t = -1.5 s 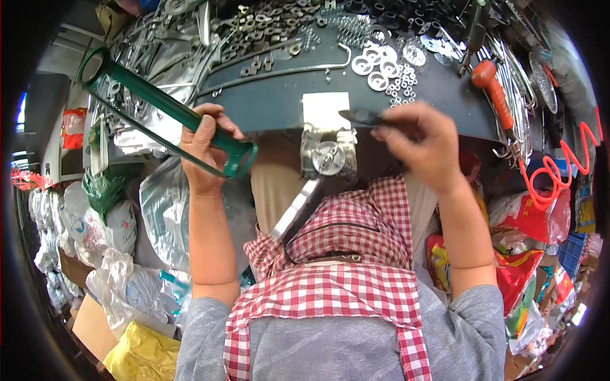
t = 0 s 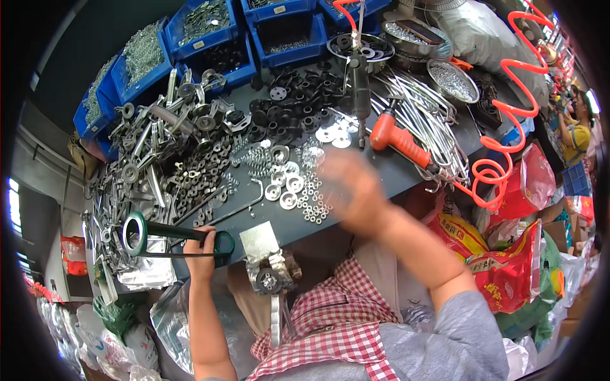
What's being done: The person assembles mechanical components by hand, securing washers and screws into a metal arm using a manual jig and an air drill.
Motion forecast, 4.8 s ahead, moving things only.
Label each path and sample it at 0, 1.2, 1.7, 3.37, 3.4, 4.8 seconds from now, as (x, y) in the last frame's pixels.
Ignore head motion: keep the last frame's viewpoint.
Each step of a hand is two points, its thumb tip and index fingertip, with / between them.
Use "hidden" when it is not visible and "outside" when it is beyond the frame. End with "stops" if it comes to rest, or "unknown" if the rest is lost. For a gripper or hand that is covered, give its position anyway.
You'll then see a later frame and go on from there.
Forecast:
green metal caulking gun frame: (174, 239) (164, 252) (168, 259) (169, 265) (170, 264) (228, 203)
left hand: (211, 233)/(211, 230) (209, 242)/(207, 238) (210, 245)/(207, 242) (211, 246)/(209, 243) (212, 245)/(210, 242) (165, 240)/(168, 238)
right hand: (323, 197)/(324, 168) (314, 61)/(314, 68) (348, 60)/(350, 54) (346, 54)/(346, 54) (346, 53)/(346, 53) (369, 196)/(366, 197)

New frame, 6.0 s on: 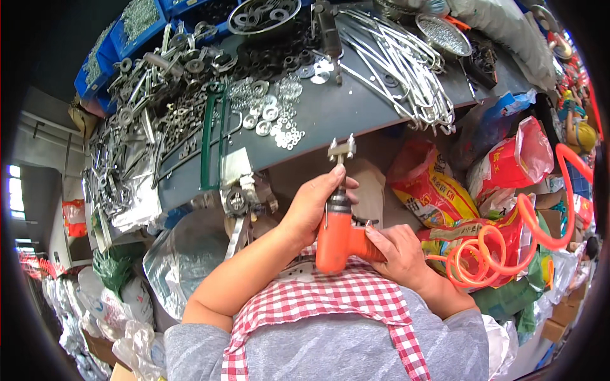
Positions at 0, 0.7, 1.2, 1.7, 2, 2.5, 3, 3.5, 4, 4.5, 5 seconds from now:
orange air drill: (341, 238) (326, 280) (324, 277) (326, 281) (324, 278) (318, 280) (324, 283) (314, 284) stops
two-pronged drill attachment: (341, 150) (335, 136) (361, 87) stops
screwdriver bit: hidden hidden hidden hidden (282, 242) (303, 239) (321, 237) (337, 235) (309, 233) (307, 236) (296, 246)
left hand: (341, 168)/(353, 184) (319, 224)/(329, 233) (332, 234)/(332, 233) (339, 242)/(344, 223) (327, 239)/(333, 230) (330, 246)/(338, 241) (336, 259)/(343, 237) (303, 240)/(334, 237) (316, 258)/(341, 258) (315, 260)/(345, 244) (307, 249)/(330, 249)
right hand: (374, 250)/(370, 227) (336, 131)/(327, 138) (329, 131)/(329, 114) (330, 245)/(312, 242) (312, 234)/(309, 228) (330, 225)/(319, 228) (339, 236)/(325, 234) (358, 232)/(352, 222) (329, 225)/(319, 203) (328, 234)/(317, 197) (337, 245)/(333, 198)

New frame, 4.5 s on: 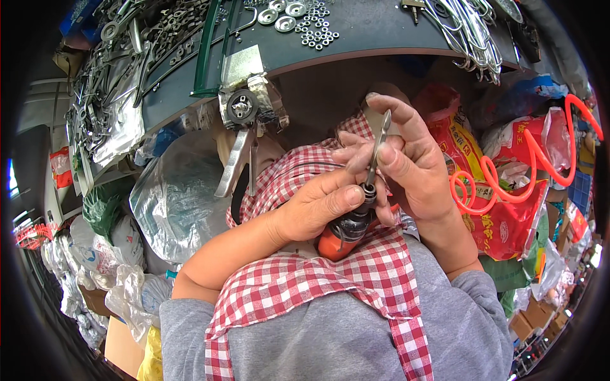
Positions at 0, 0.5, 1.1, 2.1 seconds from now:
orange air drill: (343, 233) (354, 231) (403, 75) (435, 20)
screwdriver bit: (378, 148) (382, 160) outside outside
left hand: (355, 191)/(390, 175) (351, 173)/(372, 179) (313, 69)/(328, 55) outside
right hand: (388, 154)/(367, 102) (389, 174)/(389, 108) (420, 87)/(424, 48) (590, 153)/(577, 151)

